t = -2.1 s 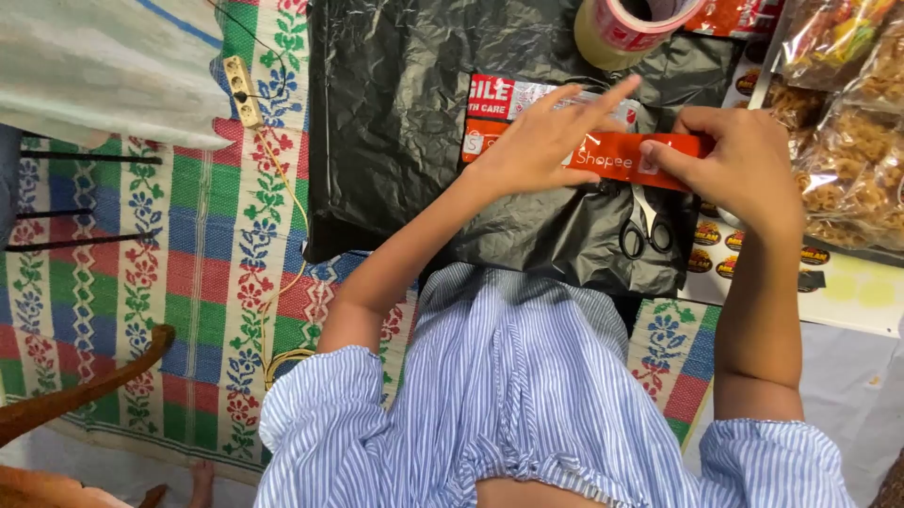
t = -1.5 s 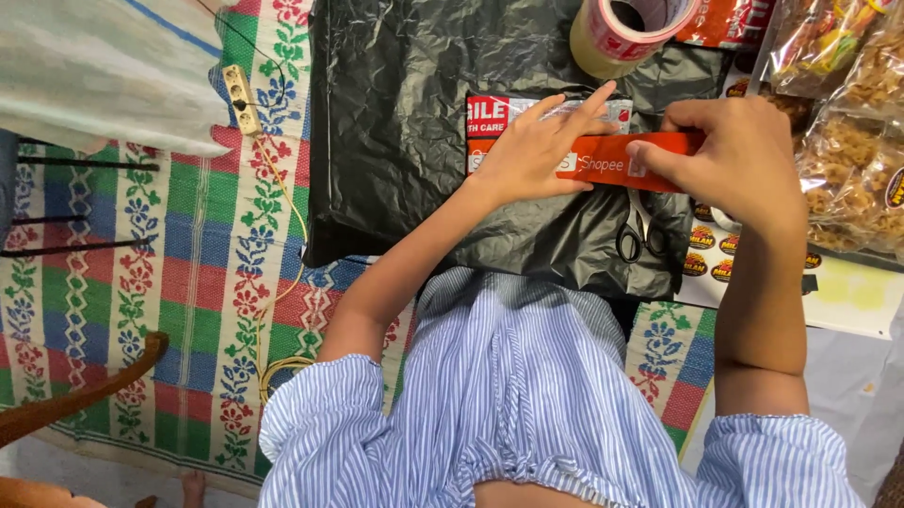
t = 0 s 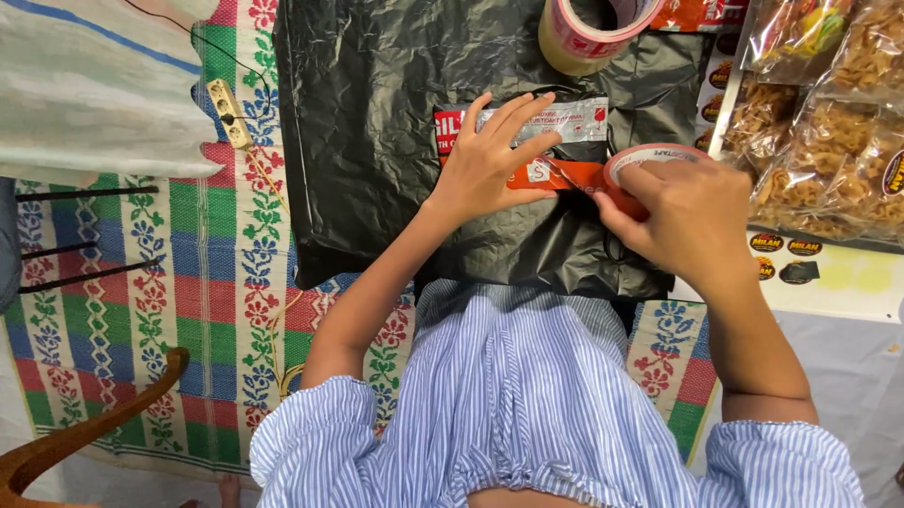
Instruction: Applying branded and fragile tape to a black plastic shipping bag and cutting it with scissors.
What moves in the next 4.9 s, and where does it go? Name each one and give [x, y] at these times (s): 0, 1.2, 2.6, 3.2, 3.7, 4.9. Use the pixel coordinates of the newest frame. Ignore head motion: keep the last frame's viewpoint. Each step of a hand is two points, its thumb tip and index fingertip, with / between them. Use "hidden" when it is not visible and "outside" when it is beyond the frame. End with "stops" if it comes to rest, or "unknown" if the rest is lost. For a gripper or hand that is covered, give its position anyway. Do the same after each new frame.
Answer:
orange Shopee tape roll: [650, 176] [622, 144] [587, 135] [489, 128] [574, 135] [645, 172]
small black package with fragile tape: [523, 148] [522, 146] [520, 137] [516, 132] [502, 162] [509, 145]
left hand: [560, 193]/[555, 140] [566, 196]/[556, 120] [607, 222]/[576, 160] [605, 221]/[586, 147] [421, 168]/[430, 189] [434, 136]/[424, 155]
right hand: [600, 189]/[628, 193] [585, 139]/[642, 146] [562, 135]/[596, 138] [465, 133]/[529, 126] [540, 134]/[599, 127] [602, 160]/[628, 132]

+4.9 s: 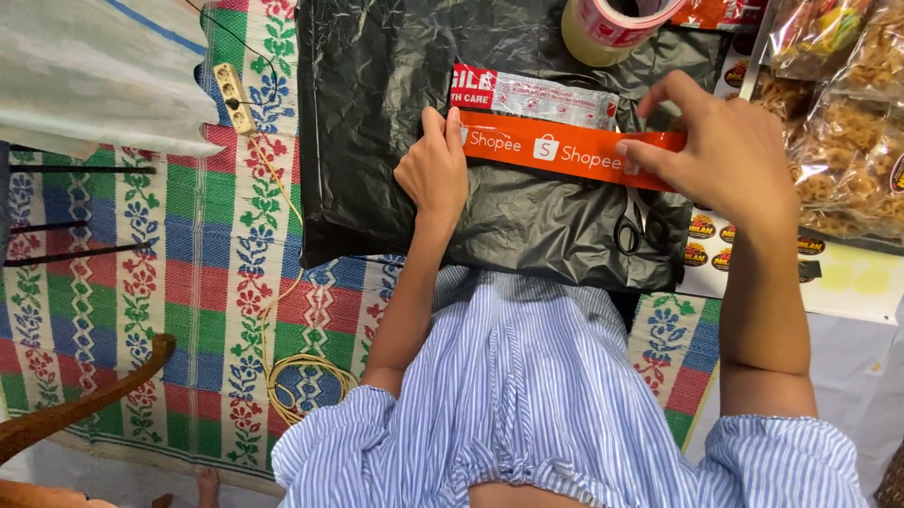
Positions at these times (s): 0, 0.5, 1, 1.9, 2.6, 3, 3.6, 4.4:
orange Shopee tape roll: [664, 158] [646, 169] [631, 171] [651, 156] [675, 133] stops
left hand: [454, 116]/[442, 136] [458, 112]/[443, 133] [461, 115]/[444, 132] [495, 155]/[474, 121] [487, 190]/[490, 184] [522, 174]/[527, 163] [519, 170]/[521, 169] [454, 147]/[450, 172]
right hand: [623, 144]/[649, 118] [616, 155]/[604, 154] [605, 165]/[598, 162] [613, 145]/[612, 122] [671, 169]/[664, 158] [558, 163]/[554, 157] [548, 163]/[551, 153] [479, 193]/[462, 163]

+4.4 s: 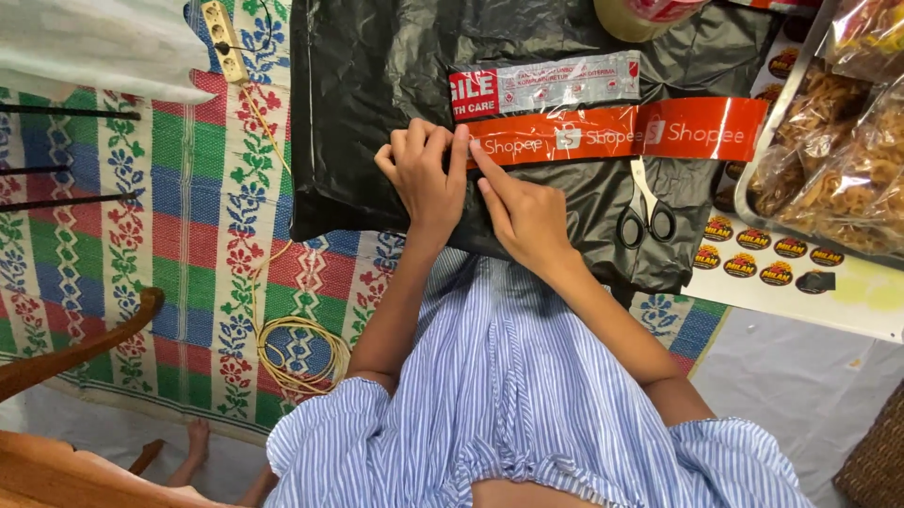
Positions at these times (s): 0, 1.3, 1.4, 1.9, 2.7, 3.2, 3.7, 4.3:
left hand: [462, 127]/[456, 153] [485, 145]/[488, 137] [484, 145]/[481, 143] [478, 154]/[473, 144] [480, 157]/[453, 126] [468, 169]/[453, 125] [487, 168]/[456, 126] [504, 182]/[480, 130]
right hand: [486, 182]/[470, 148] [517, 161]/[509, 138] [518, 161]/[509, 138] [514, 163]/[508, 139] [502, 165]/[482, 135] [474, 177]/[455, 149] [524, 165]/[502, 136] [514, 173]/[495, 140]

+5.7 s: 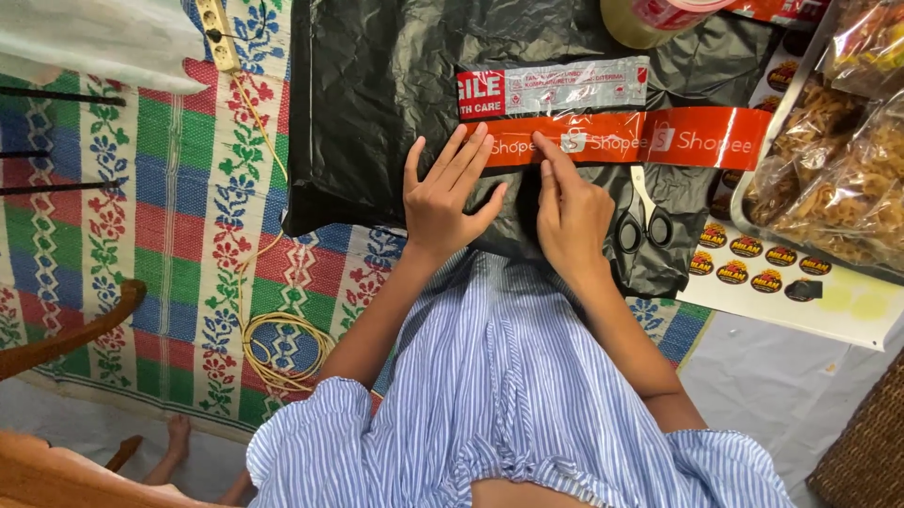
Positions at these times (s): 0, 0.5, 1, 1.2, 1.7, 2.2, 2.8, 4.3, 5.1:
left hand: [503, 180]/[495, 140] [495, 173]/[493, 142] [488, 165]/[493, 138] [489, 165]/[492, 138] [489, 165]/[494, 138] [489, 168]/[494, 139] [530, 163]/[528, 120] [526, 166]/[535, 128] [534, 166]/[540, 124]
right hand: [548, 167]/[533, 134] [506, 170]/[490, 135] [546, 169]/[527, 137] [515, 184]/[496, 155] [528, 189]/[507, 161] [562, 187]/[542, 157] [561, 178]/[555, 134] [589, 188]/[594, 135] [610, 197]/[611, 149]

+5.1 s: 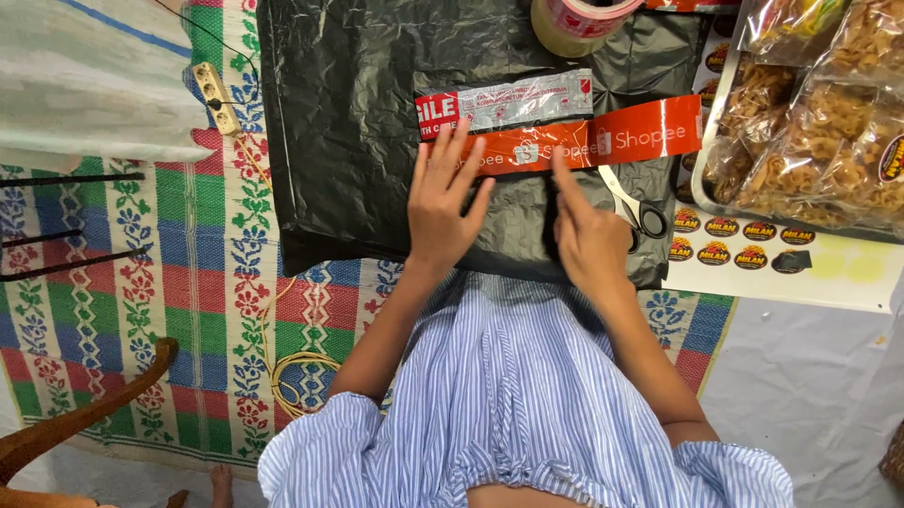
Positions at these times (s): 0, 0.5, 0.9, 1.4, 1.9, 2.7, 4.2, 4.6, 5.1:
orange Shopee tape roll: [650, 130] [650, 130] [650, 130] [650, 130] [650, 130] [650, 130] [633, 138] [640, 138] [641, 140]
left hand: [492, 178]/[486, 139] [530, 189]/[539, 144] [528, 193]/[537, 147] [525, 197]/[532, 153] [525, 196]/[535, 153] [528, 198]/[530, 149] [564, 137]/[535, 76] [560, 144]/[531, 77] [557, 145]/[530, 80]
right hand: [566, 197]/[557, 152] [570, 200]/[555, 155] [588, 198]/[582, 149] [530, 186]/[525, 135] [569, 169]/[565, 121] [569, 202]/[561, 157] [618, 97]/[654, 142] [622, 100]/[656, 143] [626, 102]/[664, 142]

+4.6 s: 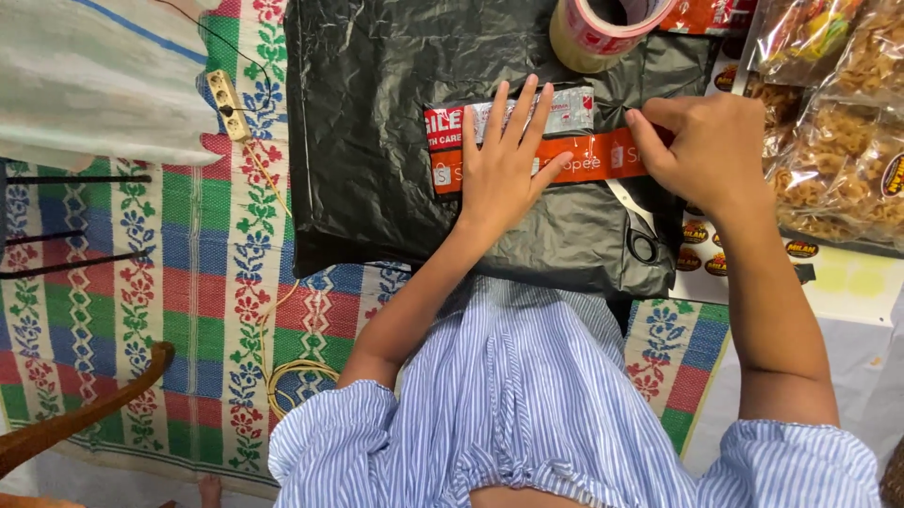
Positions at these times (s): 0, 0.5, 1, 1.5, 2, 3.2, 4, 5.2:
orange Shopee tape roll: [653, 148] [653, 151] [652, 142] [664, 146] [675, 129] [679, 130] [584, 157] [480, 202]
small black package with fragile tape: [510, 141] [510, 142] [512, 141] [517, 140] [516, 132] [567, 135] [496, 147] [432, 178]
left hand: [574, 154]/[549, 88] [571, 154]/[549, 91] [588, 193]/[573, 113] [587, 176]/[604, 117] [579, 170]/[586, 103] [614, 190]/[604, 118] [538, 217]/[518, 147] [405, 191]/[395, 201]
right hand: [636, 112]/[668, 153] [639, 115]/[675, 154] [619, 125]/[652, 137] [633, 182]/[659, 117] [674, 163]/[654, 89] [684, 163]/[647, 70] [596, 183]/[551, 111] [493, 218]/[449, 172]

